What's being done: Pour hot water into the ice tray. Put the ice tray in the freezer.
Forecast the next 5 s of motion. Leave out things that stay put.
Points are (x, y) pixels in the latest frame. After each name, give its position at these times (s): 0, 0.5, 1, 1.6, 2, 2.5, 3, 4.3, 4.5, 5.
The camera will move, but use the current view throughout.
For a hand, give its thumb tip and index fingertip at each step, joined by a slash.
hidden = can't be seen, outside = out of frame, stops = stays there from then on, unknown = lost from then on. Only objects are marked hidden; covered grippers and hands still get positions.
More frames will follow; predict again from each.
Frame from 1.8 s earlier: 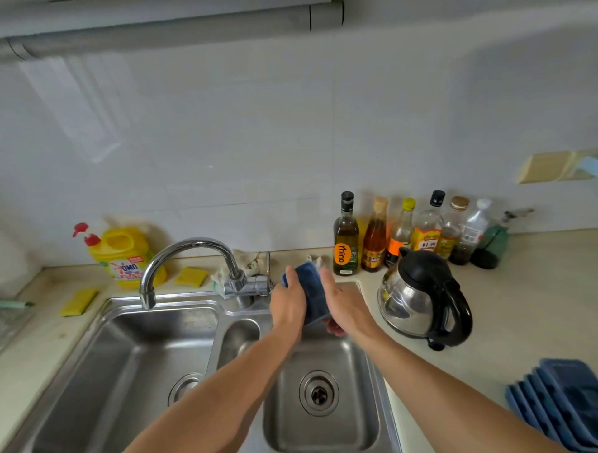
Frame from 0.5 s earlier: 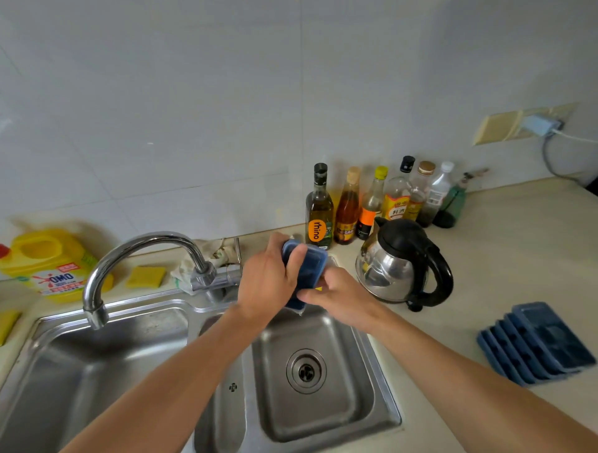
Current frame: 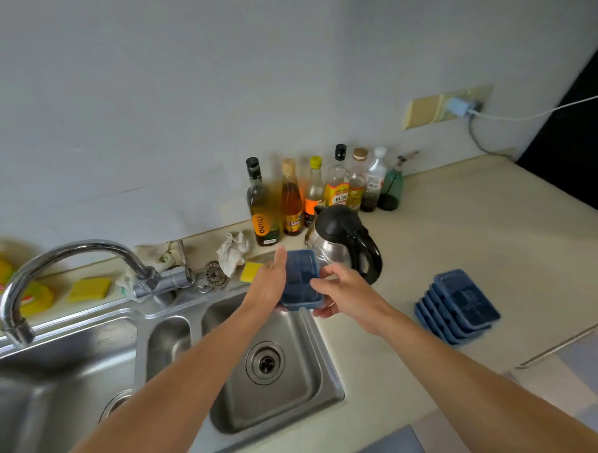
blue lidded ice tray: (301, 279) (472, 278) (467, 290) (463, 287) (572, 254) outside outside outside stops
blue lidded ice tray: (466, 299) (466, 299) (466, 299) (476, 317) (582, 283) outside outside outside stops
blue lidded ice tray: (452, 314) (452, 314) (452, 314) (469, 327) (572, 293) outside outside outside stops
blue lidded ice tray: (443, 320) (443, 320) (443, 320) (461, 335) (560, 302) outside outside outside stops
blue lidded ice tray: (435, 324) (435, 324) (435, 324) (454, 342) (548, 310) outside outside outside stops
blue lidded ice tray: (426, 326) (426, 326) (426, 326) (447, 348) (537, 316) outside outside outside stops
left hand: (281, 245)/(294, 264) (466, 276)/(460, 275) (446, 270)/(440, 284) (446, 284)/(457, 300) (552, 251)/(559, 270) outside outside outside outside outside
right hand: (310, 282)/(314, 278) (490, 275)/(484, 275) (493, 278)/(492, 293) (486, 282)/(454, 301) outside/(556, 278) outside outside outside outside outside

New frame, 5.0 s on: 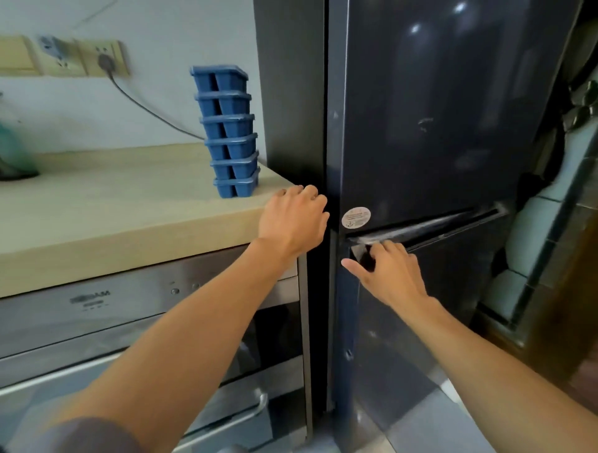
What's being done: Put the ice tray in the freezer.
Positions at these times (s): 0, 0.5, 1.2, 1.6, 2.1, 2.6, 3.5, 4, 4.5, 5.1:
blue lidded ice tray: (221, 78) (221, 78) (221, 78) (221, 78) (221, 78) (221, 78) (221, 78) (223, 84) (235, 85) (277, 75)
dark freezer door with white lining: (425, 332) (519, 359) (597, 340) outside outside outside outside stops
shallow white freezer drawer: hidden (415, 241) (415, 241) (415, 241) (398, 247) (413, 256) (413, 275) stops
left hand: (327, 207)/(317, 206) (328, 207)/(318, 209) (403, 244)/(390, 244) (437, 265)/(428, 247) (410, 266)/(399, 238) (435, 280)/(437, 268) (388, 203)/(381, 204) (224, 128)/(200, 130) (241, 109)/(199, 78) (233, 93)/(217, 77)
right hand: (345, 259)/(371, 263) (391, 246)/(424, 257) (523, 250)/(559, 227) (527, 262)/(569, 227) (531, 261)/(574, 228) (528, 261)/(571, 228) (421, 168)/(427, 163) (225, 65)/(235, 43) (263, 74)/(249, 73) (279, 70)/(301, 70)

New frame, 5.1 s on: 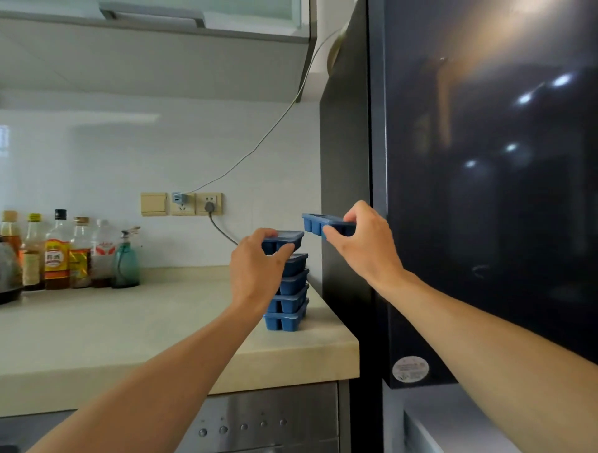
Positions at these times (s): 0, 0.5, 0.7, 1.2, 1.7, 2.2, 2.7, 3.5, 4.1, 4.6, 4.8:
blue lidded ice tray: (328, 225) (425, 268) (483, 316) (571, 439) (533, 427) (520, 415) (519, 409) (516, 405) stops
blue lidded ice tray: (281, 242) (361, 276) (407, 315) (492, 421) (497, 421) (487, 416) (491, 411) (487, 405) stops
blue lidded ice tray: (291, 265) (291, 265) (291, 265) (291, 265) (291, 265) (291, 265) (291, 265) (291, 265) (283, 265) (287, 261) (313, 260)
left hand: (288, 243)/(278, 231) (376, 293)/(361, 273) (428, 339)/(412, 316) (518, 448)/(502, 426) (515, 424)/(496, 410) (506, 430)/(494, 416) (506, 426)/(494, 405) (475, 401)/(467, 398) (279, 299)/(273, 311) (276, 288)/(253, 268) (294, 285)/(271, 259)
right hand: (327, 227)/(346, 226) (444, 288)/(469, 279) (508, 343)/(537, 331) outside (542, 427)/(566, 426) (540, 424)/(545, 420) (542, 432)/(525, 417) (524, 400)/(525, 420) (286, 270)/(296, 255) (271, 268)/(289, 270) (302, 267)/(315, 272)

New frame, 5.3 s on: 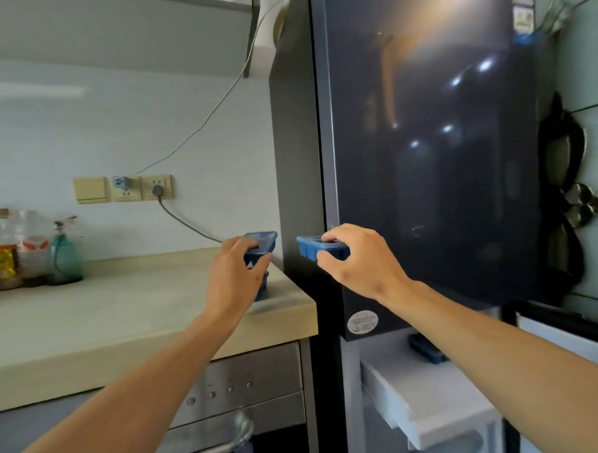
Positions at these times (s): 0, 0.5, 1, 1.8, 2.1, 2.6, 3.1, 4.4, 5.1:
blue lidded ice tray: (322, 248) (428, 328) (451, 376) (414, 367) (410, 360) (408, 357) (402, 355) stops
blue lidded ice tray: (259, 245) (380, 301) (418, 369) (398, 367) (393, 363) (392, 359) (386, 358) stops
blue lidded ice tray: (262, 277) (262, 277) (262, 277) (262, 277) (262, 277) (262, 277) (262, 277) (271, 262) (346, 286)
blue lidded ice tray: (259, 292) (259, 292) (259, 292) (259, 292) (259, 292) (259, 292) (259, 292) (244, 286) (289, 269)
left hand: (265, 255)/(259, 245) (392, 325)/(379, 299) (438, 378)/(424, 363) (403, 377)/(399, 373) (401, 381)/(396, 367) (401, 375)/(392, 356) (417, 368)/(411, 354) (245, 288)/(231, 265) (297, 278)/(295, 270)
right hand: (321, 254)/(318, 244) (438, 338)/(433, 331) (458, 379)/(453, 368) (434, 372)/(433, 361) (435, 371)/(433, 368) (427, 373)/(420, 362) (424, 363)/(426, 370) (263, 268)/(276, 269) (345, 293)/(340, 277)

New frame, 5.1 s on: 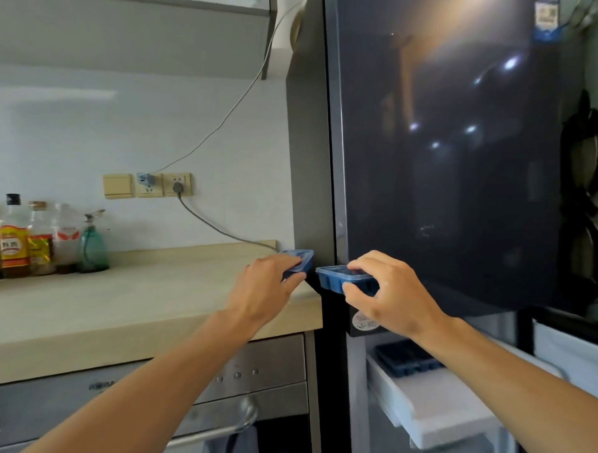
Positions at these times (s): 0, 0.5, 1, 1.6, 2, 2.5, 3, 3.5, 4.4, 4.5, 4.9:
blue lidded ice tray: (347, 279) (472, 340) (520, 352) (515, 348) (515, 347) (523, 332) (506, 332) (506, 332) hidden hidden hidden
blue lidded ice tray: (295, 262) (424, 305) (474, 353) (482, 354) (499, 358) (501, 349) (485, 342) (485, 342) hidden hidden hidden
dark freezer door with white lining: (565, 364) (565, 364) (565, 364) (565, 364) (565, 364) (565, 364) (565, 364) (565, 364) outside outside outside
shallow white freezer drawer: (448, 392) (448, 392) (448, 392) (448, 392) (448, 392) (448, 392) (449, 382) (439, 364) (426, 347) stops
left hand: (303, 271)/(301, 264) (435, 325)/(428, 294) (482, 378)/(470, 368) (491, 389)/(469, 375) (492, 393)/(484, 386) (500, 394)/(498, 389) (479, 416)/(487, 394) (446, 422)/(444, 398) (413, 410)/(408, 374) (422, 408)/(414, 372) (440, 399)/(423, 370)
right hand: (346, 286)/(343, 272) (465, 345)/(466, 330) (511, 373)/(516, 360) (508, 384)/(504, 369) (512, 384)/(503, 375) (524, 376)/(525, 387) (494, 416)/(503, 397) (473, 397)/(480, 369) outside outside (562, 386)/outside

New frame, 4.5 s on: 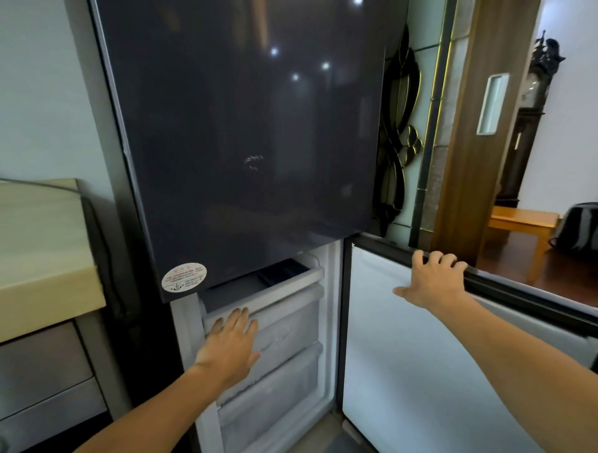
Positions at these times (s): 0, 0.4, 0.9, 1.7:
dark freezer door with white lining: (462, 355) (427, 364) (357, 375) (289, 360)
left hand: (258, 347)/(253, 314) (263, 345)/(251, 318) (159, 280)/(148, 256) (106, 300)/(98, 268)
right hand: (392, 287)/(423, 251) (362, 302)/(389, 270) (302, 293)/(325, 270) (209, 335)/(228, 310)

